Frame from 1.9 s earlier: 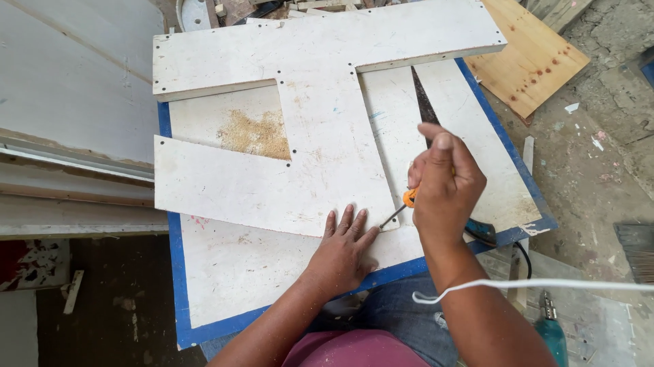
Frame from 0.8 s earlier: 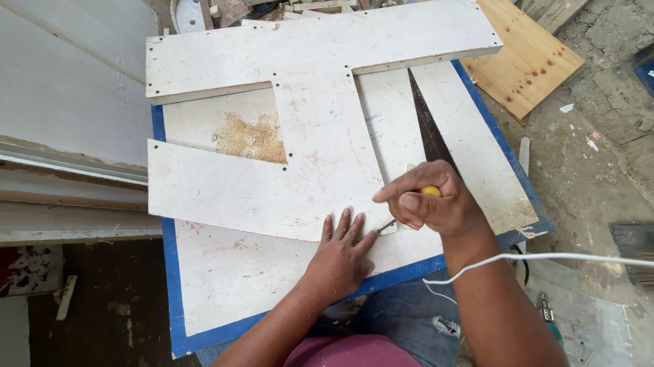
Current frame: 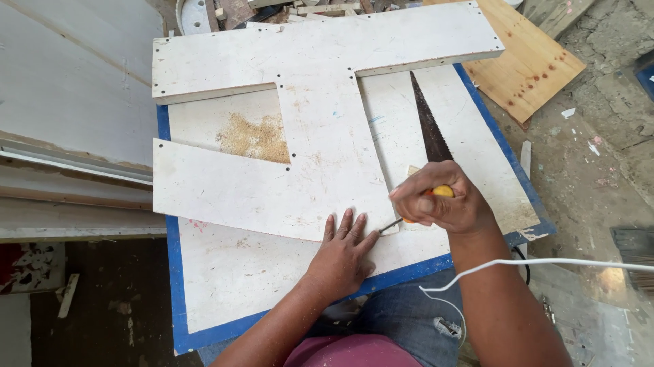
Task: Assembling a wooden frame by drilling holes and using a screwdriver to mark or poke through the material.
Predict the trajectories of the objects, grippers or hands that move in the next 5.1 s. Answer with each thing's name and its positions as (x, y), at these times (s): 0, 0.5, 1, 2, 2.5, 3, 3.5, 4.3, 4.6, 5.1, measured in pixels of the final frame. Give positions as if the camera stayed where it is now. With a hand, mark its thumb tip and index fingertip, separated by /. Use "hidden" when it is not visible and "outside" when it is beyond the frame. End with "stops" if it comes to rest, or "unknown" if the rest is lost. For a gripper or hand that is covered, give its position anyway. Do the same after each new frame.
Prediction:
right hand: (421, 207)/(396, 194) (408, 209)/(383, 213) (434, 154)/(405, 183) (420, 223)/(390, 227) (428, 148)/(405, 142) (417, 196)/(393, 190) (417, 172)/(392, 173) (423, 170)/(396, 196) (426, 186)/(395, 177) (413, 199)/(384, 189)

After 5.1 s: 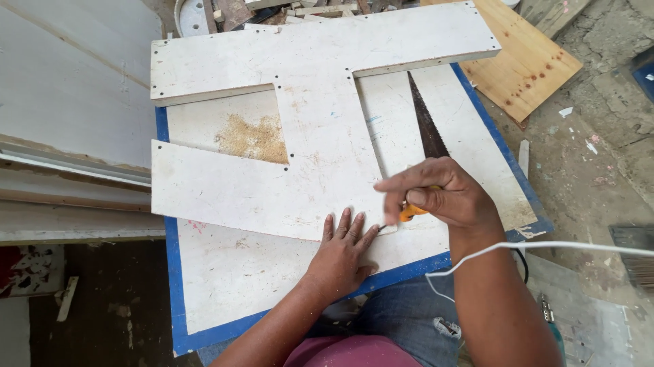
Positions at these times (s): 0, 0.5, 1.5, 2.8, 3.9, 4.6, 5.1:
orange and yellow screwdriver: (411, 211) (418, 206) (399, 200) (407, 206) (408, 206) (414, 205) (403, 213)
right hand: (410, 197)/(381, 187) (449, 156)/(436, 131) (410, 153)/(373, 156) (398, 189)/(372, 174) (436, 156)/(412, 142) (456, 147)/(420, 150) (405, 184)/(379, 172)

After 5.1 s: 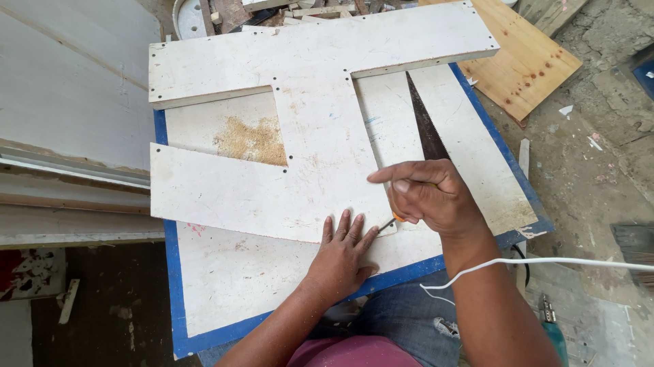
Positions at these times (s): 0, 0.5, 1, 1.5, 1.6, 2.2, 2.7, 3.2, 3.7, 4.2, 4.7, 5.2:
orange and yellow screwdriver: (401, 215) (406, 207) (407, 207) (407, 199) (400, 206) (409, 201) (403, 206) (412, 201) (408, 206) (413, 202) (404, 204) (410, 205)
right hand: (402, 186)/(377, 174) (400, 188)/(370, 171) (434, 151)/(410, 136) (399, 191)/(373, 187) (391, 176)/(369, 174) (419, 164)/(390, 172) (411, 158)/(392, 146) (415, 175)/(389, 157) (424, 159)/(407, 150) (411, 216)/(375, 205) (440, 149)/(404, 163) (395, 215)/(372, 202)

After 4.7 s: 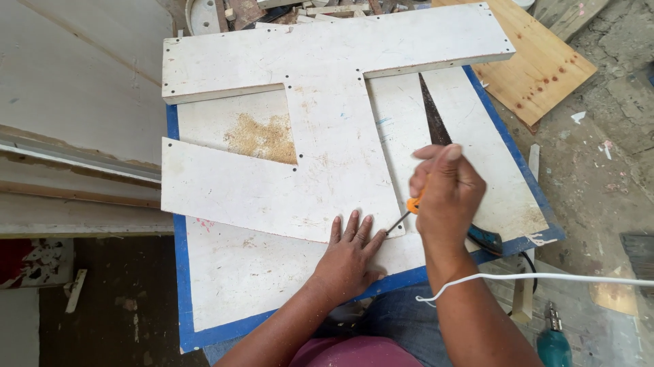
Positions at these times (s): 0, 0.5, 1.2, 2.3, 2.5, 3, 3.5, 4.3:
orange and yellow screwdriver: (414, 205) (421, 206) (420, 207) (415, 195) (412, 214) (415, 203) (422, 201) (429, 225)
left hand: (381, 273)/(383, 229) (382, 276)/(385, 231) (381, 275)/(384, 231) (381, 274)/(384, 232) (382, 275)/(385, 233) (380, 270)/(384, 231) (382, 269)/(384, 229) (441, 235)/(426, 229)
right hand: (454, 150)/(416, 163) (405, 215)/(382, 201) (424, 186)/(397, 175) (410, 201)/(382, 191) (412, 194)/(393, 184) (411, 224)/(386, 214) (437, 152)/(430, 134) (420, 256)/(378, 236)

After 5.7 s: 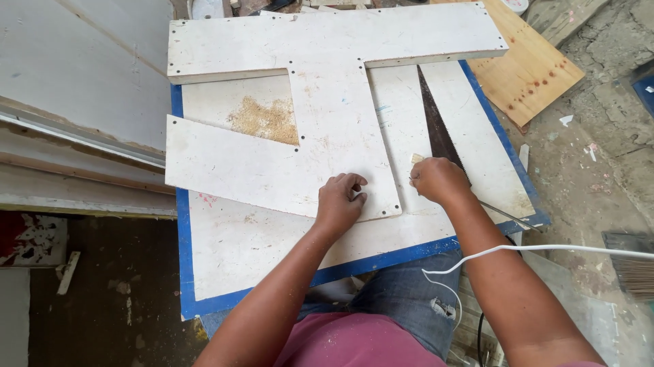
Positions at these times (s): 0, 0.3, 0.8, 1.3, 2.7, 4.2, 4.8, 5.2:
orange and yellow screwdriver: (480, 202) (484, 205) (387, 193) (388, 190) (416, 192) (380, 184) (381, 204) (379, 212)
small dark screw: hidden hidden hidden (341, 216) (358, 215) hidden hidden hidden
left hand: (363, 198)/(365, 187) (350, 197)/(354, 184) (356, 203)/(363, 185) (350, 216)/(356, 208) (352, 217)/(357, 220) (360, 218)/(357, 223) stops
right hand: (422, 178)/(415, 181) (418, 174)/(413, 177) (364, 205)/(362, 185) (361, 195)/(361, 177) (451, 150)/(441, 144) (374, 188)/(359, 192) (378, 212)/(352, 192) (395, 211)/(379, 198)

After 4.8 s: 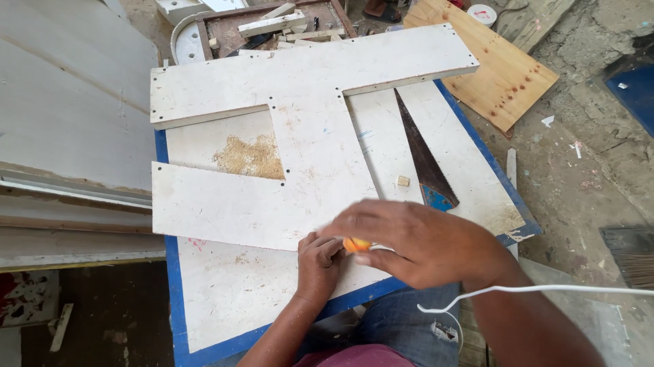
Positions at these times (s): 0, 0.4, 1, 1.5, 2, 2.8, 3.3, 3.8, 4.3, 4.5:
orange and yellow screwdriver: (355, 245) (358, 248) (350, 250) (343, 251) hidden hidden (348, 249) (345, 256) (346, 248) (347, 244)
right hand: (352, 254)/(325, 234) (373, 245)/(357, 232) (397, 253)/(375, 256) (389, 247)/(378, 246) (397, 250)/(371, 239) (374, 238)/(355, 236) (369, 253)/(363, 231) (370, 248)/(364, 233) (376, 249)/(350, 243) (364, 248)/(363, 225)

